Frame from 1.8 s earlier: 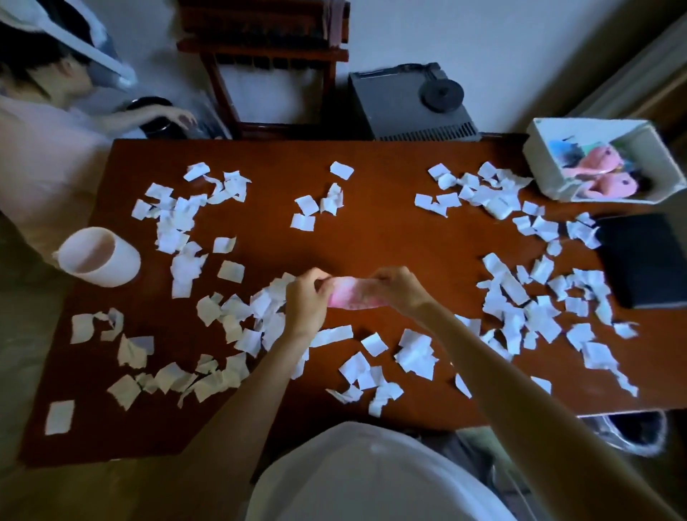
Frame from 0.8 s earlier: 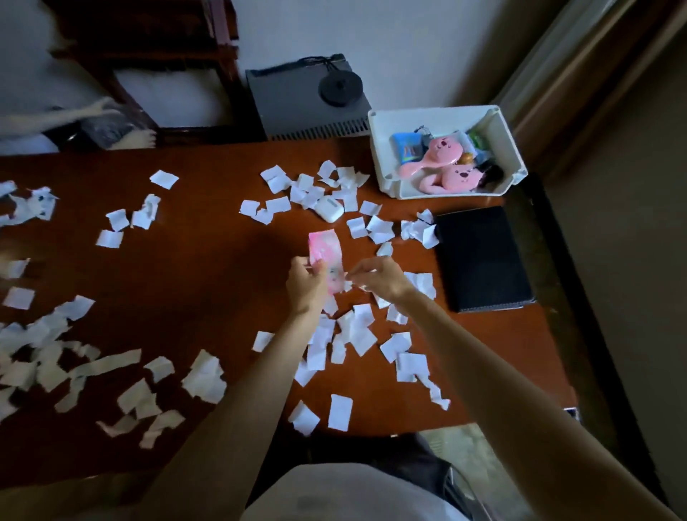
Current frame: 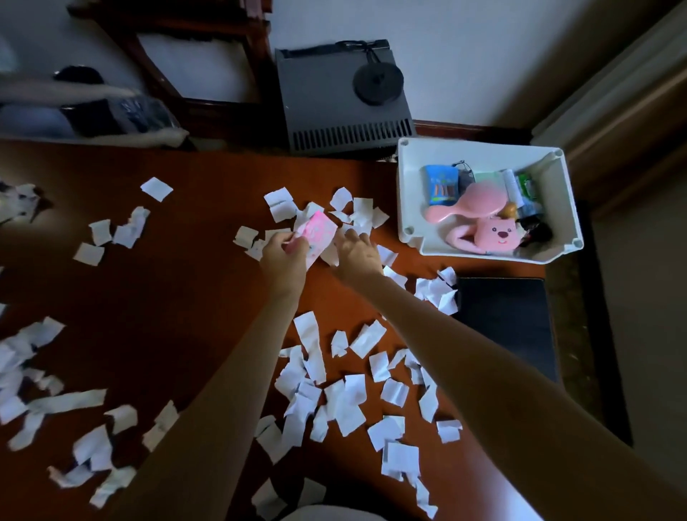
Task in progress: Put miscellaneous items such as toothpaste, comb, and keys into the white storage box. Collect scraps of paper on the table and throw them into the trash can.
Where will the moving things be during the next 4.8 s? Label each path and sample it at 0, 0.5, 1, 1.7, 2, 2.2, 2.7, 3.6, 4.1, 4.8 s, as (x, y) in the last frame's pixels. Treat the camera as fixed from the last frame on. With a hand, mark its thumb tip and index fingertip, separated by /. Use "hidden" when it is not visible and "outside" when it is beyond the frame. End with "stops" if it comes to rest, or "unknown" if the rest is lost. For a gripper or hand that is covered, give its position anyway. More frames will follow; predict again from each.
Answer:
pink packet: (315, 234) (343, 199) (379, 164) (428, 166) (433, 196) (415, 209) (414, 210) (414, 210) hidden hidden
small white case: (332, 254) (404, 205) (415, 180) (414, 180) (413, 180) (413, 180) (413, 180) (413, 180) (413, 180) hidden
bunch of white paper scraps: (304, 406) (304, 406) (304, 406) (304, 406) (304, 406) (304, 406) (304, 406) (304, 406) (336, 371) (351, 382)
bunch of white paper scraps: (398, 453) (398, 453) (398, 453) (398, 453) (398, 453) (398, 453) (398, 453) (395, 440) (396, 399) (402, 411)
left hand: (301, 233)/(296, 232) (325, 198)/(322, 195) (362, 161)/(351, 154) (414, 175)/(403, 169) (380, 182)/(380, 177) (363, 201)/(366, 197) (364, 220)/(368, 214) (329, 473)/(300, 426) (340, 401)/(330, 366) (340, 414)/(335, 393)
right hand: (333, 264)/(338, 227) (398, 222)/(413, 188) (419, 193)/(423, 171) (433, 159)/(438, 168) (440, 189)/(440, 188) (425, 199)/(431, 196) (448, 210)/(446, 208) (387, 468)/(395, 410) (391, 418)/(389, 371) (409, 419)/(397, 402)

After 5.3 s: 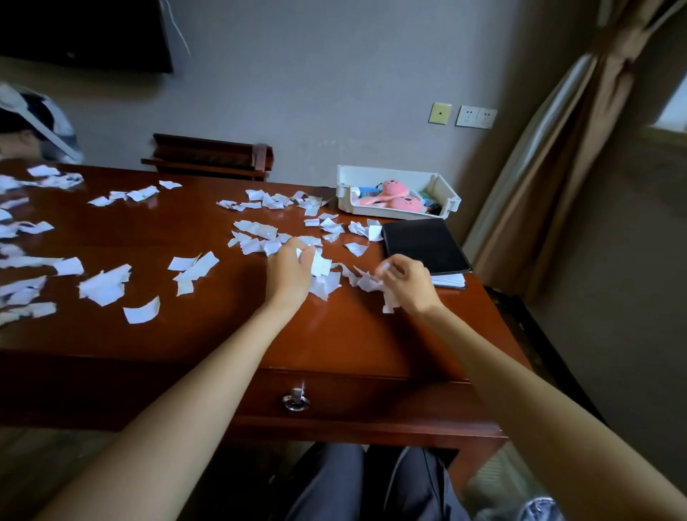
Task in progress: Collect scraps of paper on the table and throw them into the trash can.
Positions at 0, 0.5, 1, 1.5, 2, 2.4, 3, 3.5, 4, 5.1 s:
bunch of white paper scraps: (316, 263) (323, 270) (339, 263) (495, 264) (665, 444) outside outside outside hidden hidden
bunch of white paper scraps: (378, 279) (364, 293) (377, 282) (528, 268) (676, 470) outside outside outside hidden hidden
bunch of white paper scraps: hidden hidden hidden (335, 280) hidden hidden hidden hidden hidden (284, 274)
left hand: (305, 243)/(304, 243) (311, 249)/(311, 258) (328, 245)/(330, 251) (476, 244)/(484, 259) (654, 422)/(658, 437) (597, 501)/(587, 509) (577, 520)/outside (565, 505)/(570, 509) (630, 371)/(617, 358) (234, 267)/(217, 251)
right hand: (379, 266)/(378, 275) (353, 301)/(365, 277) (379, 275)/(379, 277) (534, 266)/(536, 273) (679, 465)/(683, 474) outside outside outside (664, 413)/(656, 407) (282, 271)/(293, 257)

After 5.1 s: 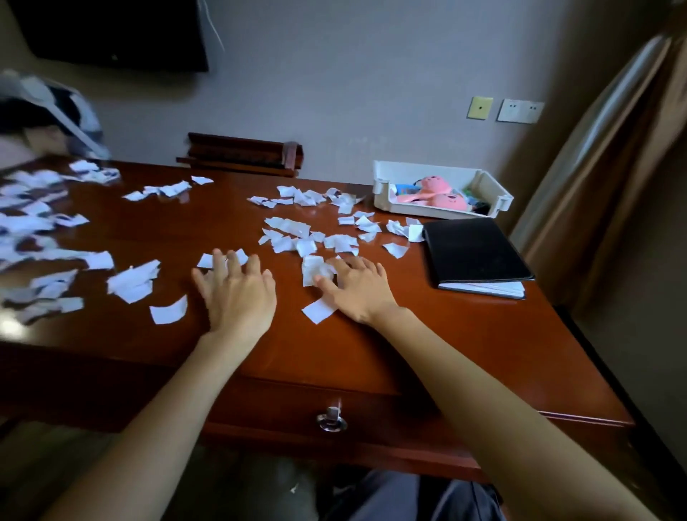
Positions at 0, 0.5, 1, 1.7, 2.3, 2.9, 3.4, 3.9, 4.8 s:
bunch of white paper scraps: (222, 261) (240, 265) (300, 274) (304, 249) (504, 265) outside outside outside hidden
bunch of white paper scraps: (321, 276) (323, 276) (349, 281) (365, 285) (580, 310) outside outside outside hidden
left hand: (266, 266)/(249, 248) (272, 269)/(255, 251) (310, 275)/(288, 251) (306, 252)/(294, 241) (513, 265)/(507, 273) outside outside outside outside
right hand: (317, 272)/(328, 257) (310, 282)/(309, 266) (332, 291)/(341, 253) (368, 259)/(366, 255) (572, 275)/(573, 289) outside outside outside outside

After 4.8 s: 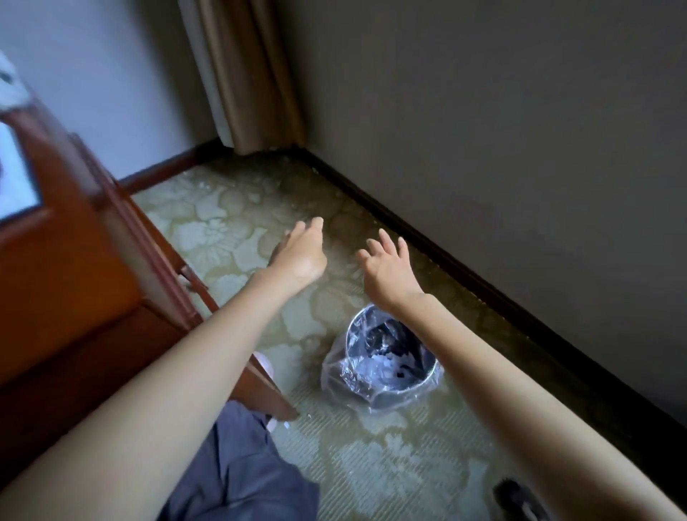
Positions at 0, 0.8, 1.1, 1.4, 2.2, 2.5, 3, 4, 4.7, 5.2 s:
bunch of white paper scraps: outside outside outside outside outside outside outside (64, 175) (392, 287) (385, 311)
bunch of white paper scraps: outside outside outside outside outside outside outside (242, 180) (414, 305) (405, 328)
left hand: (306, 244)/(315, 213) outside outside outside outside outside outside (127, 182)/(116, 224) (387, 293)/(388, 301) (381, 317)/(381, 325)
right hand: (375, 270)/(362, 249) outside outside outside outside outside outside (236, 169)/(247, 205) (416, 306)/(414, 315) (409, 325)/(406, 334)

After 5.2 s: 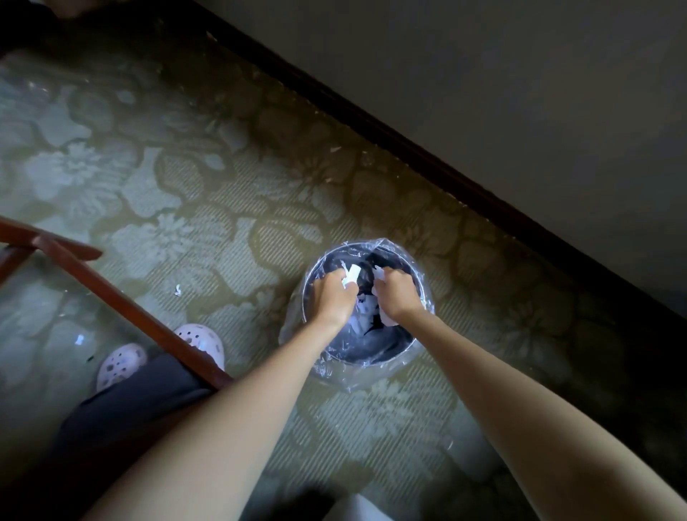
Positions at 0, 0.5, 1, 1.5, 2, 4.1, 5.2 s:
bunch of white paper scraps: (351, 275) (345, 299) (334, 313) hidden hidden hidden hidden
bunch of white paper scraps: (380, 281) (372, 299) (355, 321) hidden hidden hidden hidden
left hand: (346, 284)/(348, 296) (332, 303)/(338, 285) (308, 314)/(311, 272) unknown
right hand: (385, 279)/(382, 288) (393, 302)/(380, 289) (377, 307)/(375, 289) (90, 182)/(102, 119) unknown

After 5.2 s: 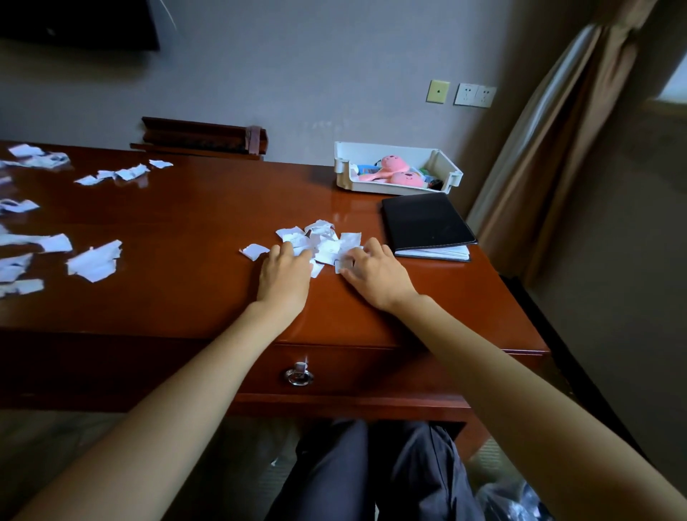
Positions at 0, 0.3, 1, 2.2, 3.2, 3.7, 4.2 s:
bunch of white paper scraps: (299, 247) (296, 240) (340, 217) (666, 455) (577, 497) (597, 513) hidden
bunch of white paper scraps: (346, 254) (344, 256) (403, 247) outside outside outside hidden
left hand: (304, 259)/(305, 245) (293, 253)/(299, 244) (334, 207)/(338, 207) (653, 449)/(649, 456) (562, 502)/(575, 497) (580, 463)/(582, 460) (590, 316)/(580, 315)
right hand: (342, 266)/(348, 254) (349, 256)/(361, 263) (417, 232)/(425, 241) (676, 482)/(686, 498) outside (631, 485)/(624, 500) (639, 363)/(633, 359)

